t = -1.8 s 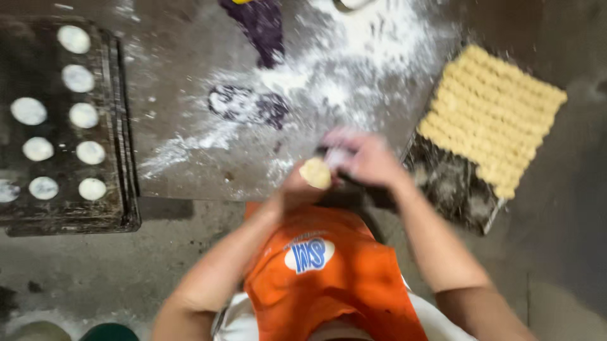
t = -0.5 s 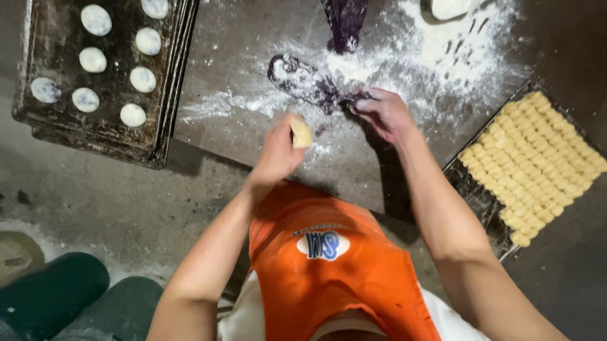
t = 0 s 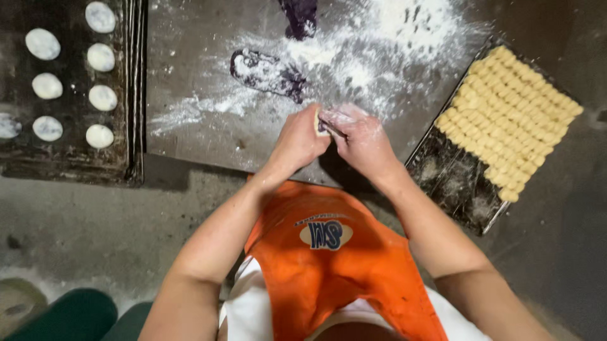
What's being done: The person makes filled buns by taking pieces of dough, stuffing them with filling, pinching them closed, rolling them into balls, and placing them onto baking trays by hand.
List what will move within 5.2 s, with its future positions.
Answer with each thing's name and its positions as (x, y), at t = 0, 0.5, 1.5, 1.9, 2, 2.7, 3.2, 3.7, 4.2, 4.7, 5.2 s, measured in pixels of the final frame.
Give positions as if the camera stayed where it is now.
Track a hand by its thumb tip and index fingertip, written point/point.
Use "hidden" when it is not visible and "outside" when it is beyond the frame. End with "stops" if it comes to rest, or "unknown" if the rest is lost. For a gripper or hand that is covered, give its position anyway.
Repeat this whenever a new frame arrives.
pale dough piece: (321, 124) (295, 138) (400, 151) (310, 140) (273, 132) (263, 135) (266, 135) (210, 99) (145, 57) (69, 8) (69, 8)
piece of purple filling: (324, 126) (352, 135) (405, 154) hidden hidden hidden hidden hidden hidden hidden hidden
left hand: (327, 135)/(323, 122) (306, 149)/(297, 127) (415, 178)/(416, 142) (320, 129)/(323, 131) (288, 123)/(287, 131) (241, 141)/(246, 126) (213, 158)/(221, 145) (123, 149)/(125, 137) (143, 30)/outside (324, 120)/(334, 98) (411, 196)/(416, 166)
right hand: (330, 130)/(324, 113) (323, 84)/(323, 73) (464, 159)/(472, 128) (380, 125)/(376, 109) (327, 133)/(324, 118) (270, 125)/(264, 120) (262, 136)/(261, 113) outside (300, 194)/(291, 177) (449, 204)/(454, 199) (446, 181)/(444, 179)

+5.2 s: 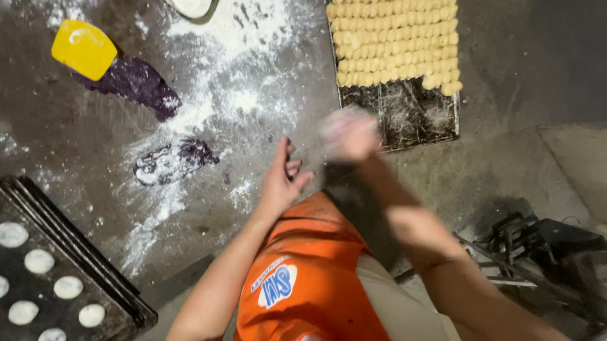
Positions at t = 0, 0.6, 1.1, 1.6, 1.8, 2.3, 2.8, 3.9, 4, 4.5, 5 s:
pale dough piece: hidden (257, 170) (261, 167) (260, 174) (258, 178) (245, 194) (202, 235) (170, 214) (161, 223) (161, 229) (151, 233)
piece of purple filling: hidden hidden hidden hidden hidden hidden hidden (152, 221) (130, 249) (145, 241) (132, 248)
left hand: (305, 176)/(288, 147) (256, 179)/(247, 167) (207, 215)/(204, 203) (223, 212)/(222, 205) (249, 185)/(244, 176) (231, 198)/(229, 192) (215, 238)/(203, 234) (168, 226)/(158, 218) (165, 229)/(155, 219) (156, 246)/(149, 240) (152, 249)/(125, 238)
right hand: (337, 125)/(337, 123) (237, 122)/(245, 86) (214, 144)/(214, 113) (227, 178)/(220, 153) (255, 147)/(248, 133) (241, 196)/(235, 181) (190, 75)/(187, 69) (150, 225)/(143, 208) (135, 253)/(122, 241) (111, 278)/(97, 259) (159, 158)/(149, 151)

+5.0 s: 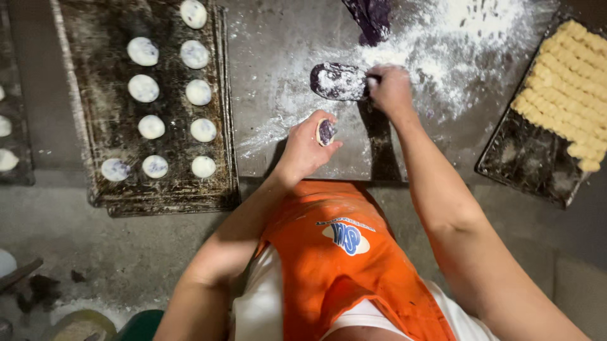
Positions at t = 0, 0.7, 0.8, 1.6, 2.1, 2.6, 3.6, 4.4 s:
pale dough piece: (325, 132) (359, 111) (370, 115) (324, 128) (269, 92) (178, 32) (113, 20) (113, 20)
piece of purple filling: (326, 131) (367, 111) hidden hidden hidden hidden hidden hidden
left hand: (341, 143)/(332, 118) (386, 124)/(376, 102) (381, 121)/(375, 110) (320, 137)/(319, 124) (268, 165)/(266, 152) (232, 161)/(231, 148) (99, 64)/(74, 38) (276, 95)/(276, 73)
right hand: (373, 78)/(372, 66) (397, 133)/(400, 94) (394, 137)/(390, 109) (327, 142)/(323, 131) (288, 101)/(287, 87) (163, 41)/(152, 32) (356, 199)/(360, 189) (393, 227)/(398, 222)

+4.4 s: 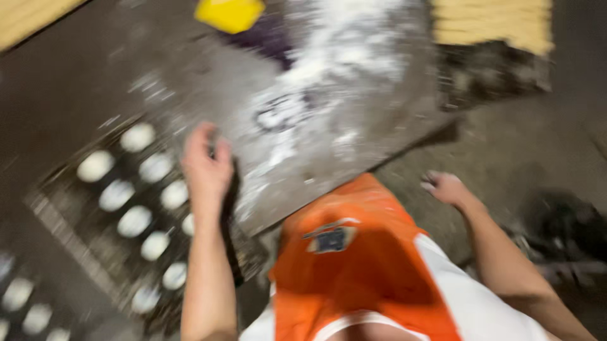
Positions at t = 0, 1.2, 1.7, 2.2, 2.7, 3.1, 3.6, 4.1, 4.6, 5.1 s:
pale dough piece: hidden (357, 121) (362, 122) (367, 122) (364, 115) (365, 122) (325, 154) (310, 166) (302, 143) (339, 110)
piece of purple filling: hidden hidden hidden hidden hidden hidden hidden (289, 107) (322, 103) (344, 108)
left hand: (226, 145)/(214, 130) (366, 123)/(358, 112) (346, 138)/(341, 125) (347, 158)/(344, 151) (359, 121)/(354, 111) (362, 121)/(356, 115) (348, 149)/(337, 145) (314, 162)/(308, 161) (310, 143)/(302, 136) (350, 111)/(338, 98)
right hand: (422, 185)/(425, 177) (377, 57)/(391, 19) (335, 101)/(345, 68) (331, 98)/(330, 70) (365, 88)/(355, 81) (374, 122)/(364, 107) (328, 21)/(321, 14) (286, 113)/(281, 102) (329, 102)/(320, 92) (348, 106)/(336, 95)

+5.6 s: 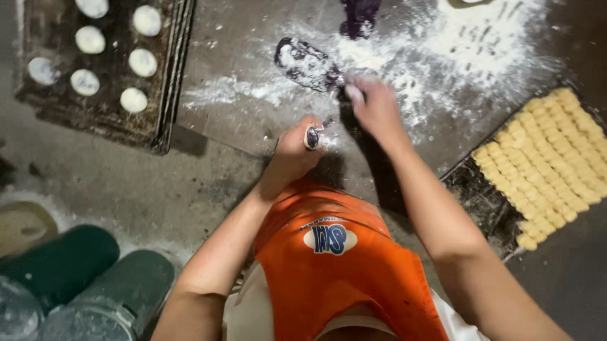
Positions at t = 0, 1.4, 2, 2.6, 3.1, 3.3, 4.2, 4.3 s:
pale dough piece: (312, 137) (286, 117) (274, 119) (266, 123) (16, 40) (51, 49) stops
left hand: (325, 144)/(319, 130) (297, 116)/(290, 114) (254, 128)/(259, 114) (262, 150)/(268, 139) (115, 128)/(112, 119) (72, 97)/(66, 89) (423, 224)/(434, 209) (426, 225)/(436, 210)
right hand: (346, 92)/(346, 81) (307, 127)/(308, 112) (292, 105)/(279, 95) (273, 122)/(278, 109) (84, 62)/(70, 44) (167, 133)/(144, 126) (510, 250)/(517, 249) (528, 256)/(536, 256)

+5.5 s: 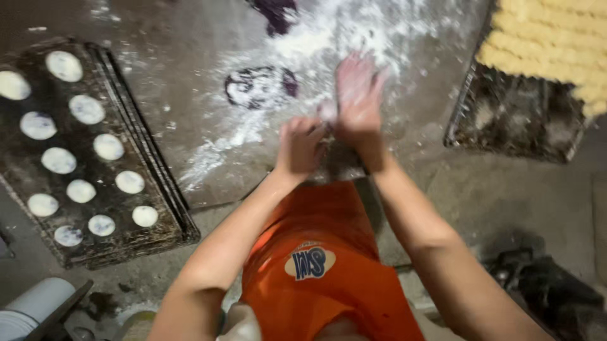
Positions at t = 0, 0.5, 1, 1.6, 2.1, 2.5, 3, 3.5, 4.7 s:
pale dough piece: hidden (360, 137) (350, 149) (343, 159) (273, 187) (269, 187) (263, 163) (315, 140) hidden
piece of purple filling: hidden hidden hidden hidden hidden (279, 94) (306, 108) (318, 146) hidden
left hand: (323, 145)/(326, 130) (311, 166)/(310, 155) (339, 146)/(343, 142) (350, 156)/(343, 147) (281, 185)/(272, 181) (267, 186)/(263, 179) (272, 165)/(266, 158) (327, 147)/(322, 130) (286, 124)/(284, 119)
right hand: (322, 103)/(352, 60) (324, 91)/(331, 55) (354, 114)/(350, 97) (355, 148)/(345, 134) (311, 42)/(308, 33) (270, 103)/(269, 87) (312, 112)/(305, 94) (328, 149)/(314, 135) (296, 153)/(256, 131)

